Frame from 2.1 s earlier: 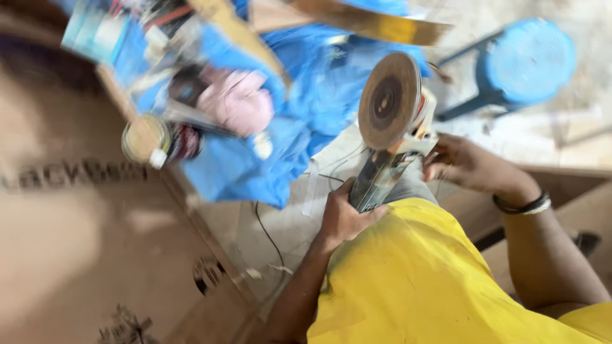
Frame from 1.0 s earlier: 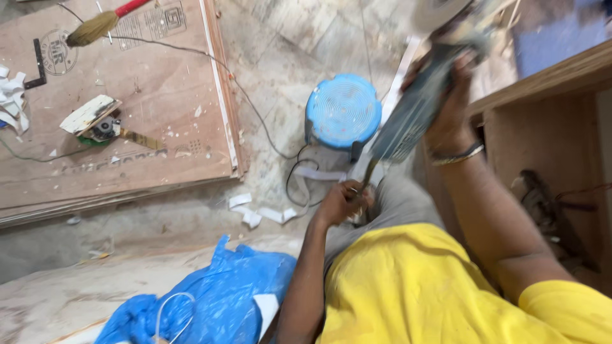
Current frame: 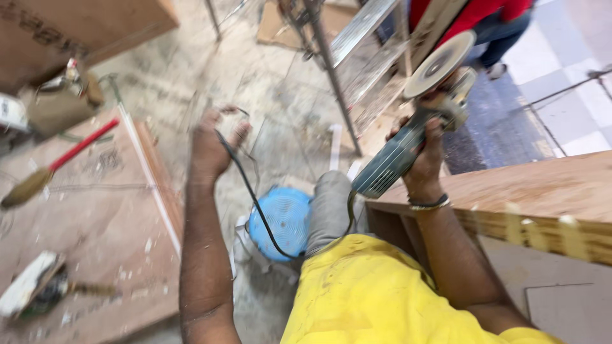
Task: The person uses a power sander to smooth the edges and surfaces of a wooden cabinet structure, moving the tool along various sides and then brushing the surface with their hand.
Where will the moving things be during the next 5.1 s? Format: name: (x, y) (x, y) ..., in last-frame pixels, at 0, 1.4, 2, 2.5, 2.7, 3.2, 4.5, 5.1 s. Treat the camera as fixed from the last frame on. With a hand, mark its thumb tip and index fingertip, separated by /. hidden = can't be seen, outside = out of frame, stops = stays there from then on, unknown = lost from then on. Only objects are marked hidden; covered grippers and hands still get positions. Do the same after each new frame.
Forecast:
angle grinder with orange sanding disc: (419, 129) outside outside outside outside outside outside (606, 201)
left hand: (246, 129)/(232, 115) (355, 81)/(355, 85) outside/(598, 24) outside outside outside outside outside
right hand: (438, 122)/(408, 118) outside outside outside outside outside outside outside/(600, 210)

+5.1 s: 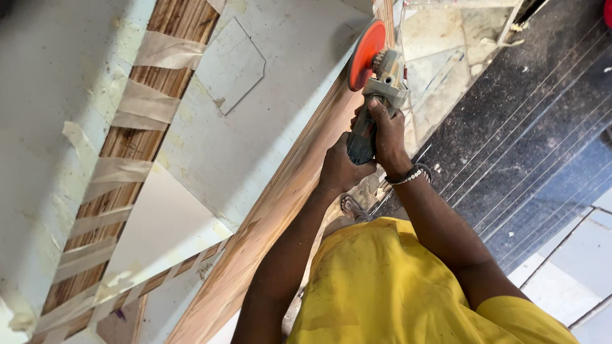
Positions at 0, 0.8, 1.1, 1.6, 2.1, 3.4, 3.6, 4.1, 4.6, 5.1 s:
angle grinder with orange sanding disc: (377, 98) (370, 97) (368, 109) (362, 106) (373, 101) (362, 103) (351, 120) (327, 149) (321, 168) (336, 136)
left hand: (375, 166)/(357, 144) (364, 163)/(347, 139) (363, 172)/(347, 147) (356, 171)/(341, 148) (362, 167)/(347, 143) (355, 170)/(341, 146) (345, 182)/(332, 159) (324, 204)/(312, 181) (319, 223)/(307, 200) (327, 197)/(315, 175)
right hand: (373, 103)/(367, 103) (364, 103)/(361, 102) (363, 116)/(357, 115) (354, 115)/(351, 113) (368, 111)/(363, 107) (360, 112)/(352, 108) (343, 128)/(341, 122) (316, 161)/(317, 154) (313, 182)/(312, 172) (328, 146)/(325, 139)

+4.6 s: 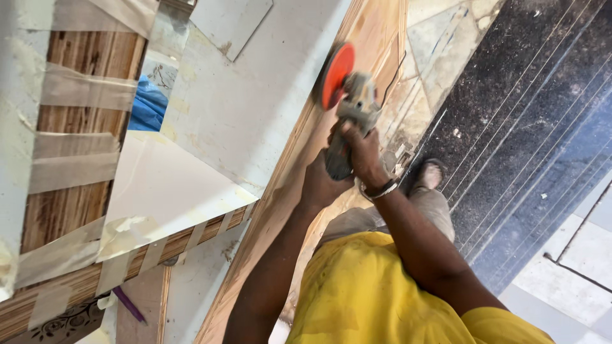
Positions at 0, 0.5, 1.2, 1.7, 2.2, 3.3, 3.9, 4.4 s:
angle grinder with orange sanding disc: (351, 114) (366, 68) (333, 129) (348, 119) (331, 141) (353, 159) (345, 172) (323, 146)
left hand: (355, 179)/(337, 157) (362, 143)/(345, 123) (331, 193)/(317, 169) (345, 188)/(327, 163) (330, 204)/(318, 181) (349, 215)/(334, 194) (338, 229)/(321, 200) (322, 208)/(309, 183)
right hand: (345, 126)/(340, 121) (360, 77)/(352, 77) (323, 141)/(320, 137) (340, 130)/(337, 123) (326, 152)/(323, 141) (346, 169)/(348, 155) (340, 181)/(330, 169) (315, 153)/(316, 147)

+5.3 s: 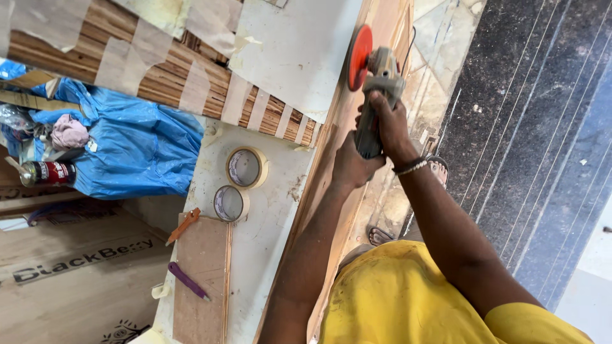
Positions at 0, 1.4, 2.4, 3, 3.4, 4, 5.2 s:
angle grinder with orange sanding disc: (378, 94) (381, 126) (386, 124) (371, 181) (366, 183) (430, 153) (596, 63)
left hand: (384, 159)/(363, 141) (390, 182)/(374, 164) (395, 187)/(374, 162) (406, 214)/(393, 194) (400, 216)/(390, 199) (411, 214)/(399, 184) outside
right hand: (373, 95)/(371, 96) (378, 126)/(374, 124) (380, 137)/(378, 132) (365, 217)/(374, 182) (359, 217)/(372, 181) (418, 162)/(422, 148) (588, 67)/(583, 62)

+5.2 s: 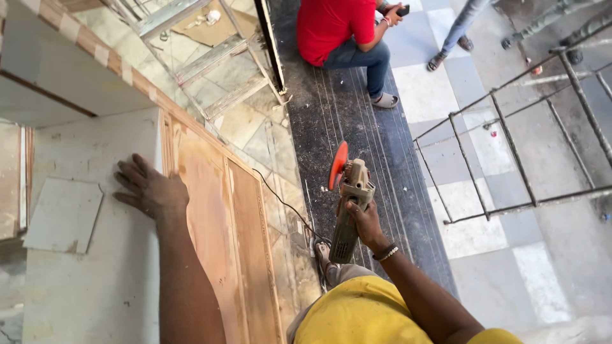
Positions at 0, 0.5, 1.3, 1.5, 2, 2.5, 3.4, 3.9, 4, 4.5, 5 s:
angle grinder with orange sanding disc: (351, 199) (325, 213) (320, 218) (312, 193) (305, 172) (291, 176) (288, 189) (287, 196) (287, 198) (290, 202) (292, 257)
left hand: (177, 170)/(130, 155) (213, 221)/(152, 207) (177, 208)/(128, 208) (174, 178)/(126, 180) (207, 143)/(165, 124) (196, 180)/(149, 161) (184, 196)/(136, 191) (180, 202)/(134, 198) (179, 203)/(134, 198) (190, 219)/(137, 215) (323, 313)/(292, 279)
right hand: (347, 206)/(346, 196) (321, 217)/(321, 208) (319, 224)/(315, 211) (309, 198)/(304, 188) (304, 178)/(302, 173) (288, 179)/(285, 176) (285, 195)/(283, 192) (283, 202)/(282, 199) (283, 203)/(282, 201) (287, 208)/(285, 203) (291, 278)/(281, 260)

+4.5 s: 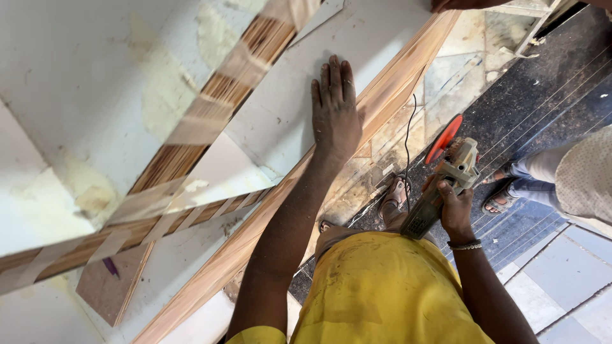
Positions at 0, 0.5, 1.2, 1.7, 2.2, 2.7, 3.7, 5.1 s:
angle grinder with orange sanding disc: (447, 180) (400, 221) (336, 209) (329, 227) (301, 220) (314, 220) (354, 241) (323, 182)
left hand: (369, 107)/(342, 61) (371, 272)/(375, 226) (324, 257)/(320, 228) (344, 253)/(343, 234) (323, 252)/(323, 233) (316, 270)/(313, 237) (330, 283)/(340, 260) (311, 240)/(312, 217)
right hand: (440, 182)/(439, 172) (386, 236)/(390, 212) (324, 227)/(328, 207) (305, 254)/(316, 229) (281, 251)/(288, 231) (296, 240)/(314, 223) (336, 256)/(344, 238) (314, 193)/(316, 186)

